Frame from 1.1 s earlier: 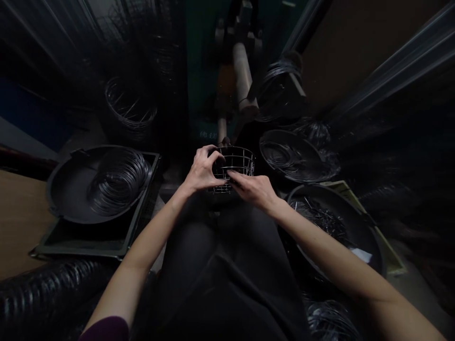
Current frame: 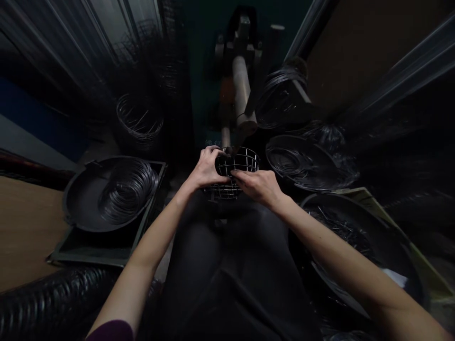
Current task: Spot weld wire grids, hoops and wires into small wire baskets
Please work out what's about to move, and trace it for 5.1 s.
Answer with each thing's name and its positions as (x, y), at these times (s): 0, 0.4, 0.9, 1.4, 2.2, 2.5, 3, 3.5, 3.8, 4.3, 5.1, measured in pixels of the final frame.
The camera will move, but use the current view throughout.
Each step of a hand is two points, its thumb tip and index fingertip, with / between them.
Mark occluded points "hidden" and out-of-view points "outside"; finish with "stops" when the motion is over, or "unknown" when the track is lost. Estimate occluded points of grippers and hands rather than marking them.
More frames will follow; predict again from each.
small round wire basket: (230, 173) (231, 172) (228, 166) (226, 160) (221, 176) (233, 185) (236, 183) (233, 172) (233, 172) (228, 165) (226, 161)
short wire piece: hidden hidden hidden hidden hidden (249, 208) (235, 187) (233, 174) (234, 170) (236, 164) hidden
left hand: (228, 179)/(225, 157) (218, 181)/(216, 149) (218, 170)/(214, 139) (216, 169)/(204, 135) (210, 188)/(200, 156) (222, 198)/(225, 176) (227, 193)/(228, 172) (227, 181)/(227, 159) (227, 179)/(225, 157) (227, 166)/(223, 145) (210, 175)/(196, 146)
right hand: (236, 177)/(232, 174) (248, 175)/(246, 173) (245, 163)/(247, 162) (286, 188)/(285, 187) unknown

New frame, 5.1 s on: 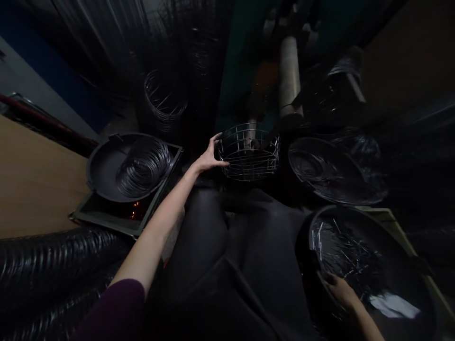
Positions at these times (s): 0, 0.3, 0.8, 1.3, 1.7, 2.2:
small round wire basket: (248, 154) (244, 159) (251, 179) (254, 175) (256, 171) (254, 167)
short wire piece: hidden hidden (255, 191) (254, 177) (255, 173) (254, 167)
left hand: (229, 166)/(219, 134) (227, 164)/(217, 132) (238, 187)/(247, 160) (241, 183)/(248, 160) (242, 180)/(249, 157) (242, 173)/(250, 151)
right hand: (319, 275)/(325, 281) (331, 266)/(335, 273) (264, 193)/(263, 195) (257, 184)/(251, 175) (258, 180)/(252, 172) (258, 173)/(253, 166)

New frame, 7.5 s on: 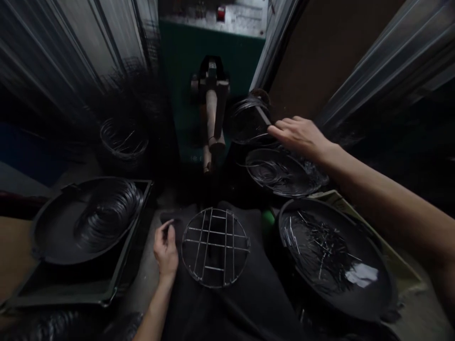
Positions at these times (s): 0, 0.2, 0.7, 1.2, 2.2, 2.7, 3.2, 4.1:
thin wire hoop: (249, 121) (247, 202) (218, 245) (217, 244) hidden hidden hidden hidden
thin wire hoop: hidden hidden hidden hidden hidden (114, 212) (141, 221) (219, 247)
left hand: (175, 224)/(175, 218) (195, 218)/(202, 205) (191, 218)/(196, 213) (202, 215)/(204, 209) (142, 216)/(142, 214) (121, 219)/(119, 220) (38, 233)/(40, 230) (206, 212)/(209, 209)
right hand: (277, 131)/(269, 135) (255, 169)/(250, 175) (242, 219)/(234, 209) (246, 232)/(241, 219) unknown

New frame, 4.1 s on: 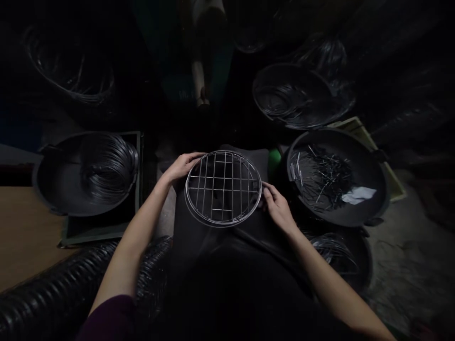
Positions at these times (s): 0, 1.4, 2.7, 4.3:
left hand: (205, 158)/(208, 155) (202, 163)/(204, 153) (197, 164)/(198, 158) (199, 165)/(201, 158)
right hand: (265, 188)/(260, 182) (254, 179)/(252, 171) (244, 212)/(256, 192) (239, 218)/(254, 189)

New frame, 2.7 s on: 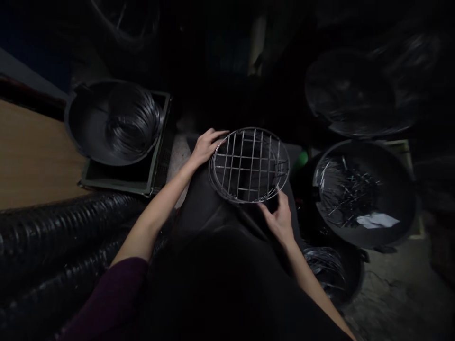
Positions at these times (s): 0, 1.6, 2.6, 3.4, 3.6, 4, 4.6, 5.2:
small round wire basket: (250, 166) (247, 162) (247, 133) (248, 141) (247, 137) (253, 117) (254, 109) (249, 101)
short wire piece: hidden hidden (320, 190) (265, 153) (256, 140) (258, 117) (260, 102) (259, 90)
left hand: (225, 136)/(227, 130) (229, 137)/(231, 131) (241, 151)/(250, 92) (243, 154)/(259, 120) (239, 149)/(254, 115) (242, 127)/(251, 85) (242, 117)/(254, 76) (245, 107)/(250, 62)
right hand: (261, 196)/(276, 181) (254, 201)/(277, 177) (315, 189)/(321, 194) (276, 157)/(268, 155) (257, 151)/(254, 138) (263, 125)/(254, 116) (266, 113)/(258, 104) (267, 100)/(259, 90)

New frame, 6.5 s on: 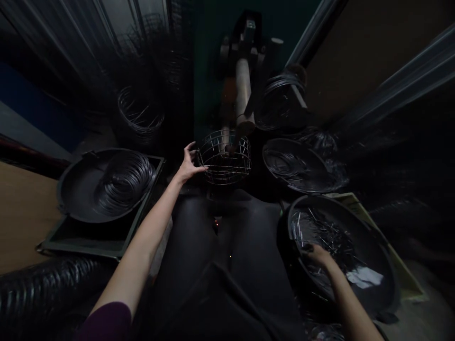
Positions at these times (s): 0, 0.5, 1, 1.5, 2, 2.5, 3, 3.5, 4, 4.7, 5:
small round wire basket: (223, 159) (222, 174) (222, 178) (233, 183) (229, 173) (227, 170) (223, 163) (222, 159) (218, 167) (228, 179) (227, 179)
short wire piece: hidden hidden hidden (233, 188) (229, 176) (232, 168) (232, 161) hidden hidden hidden hidden
short wire piece: hidden hidden hidden hidden hidden hidden hidden hidden hidden (251, 185) (257, 212)
left hand: (208, 169)/(193, 146) (212, 183)/(204, 158) (214, 186)/(212, 167) (224, 194)/(227, 173) (222, 182)/(223, 160) (223, 177)/(222, 155) (223, 164)/(220, 143) (211, 172)/(199, 143) (204, 176)/(187, 147) (220, 189)/(223, 168) (219, 187)/(220, 167)
right hand: (301, 244)/(304, 244) (305, 257)/(304, 253) (312, 254)/(310, 249) (235, 194)/(232, 186) (234, 180)/(228, 175) (237, 175)/(232, 169) (240, 160)/(239, 161) (295, 211)/(295, 212) (305, 253)/(314, 262) (251, 193)/(248, 181) (260, 208)/(259, 208)

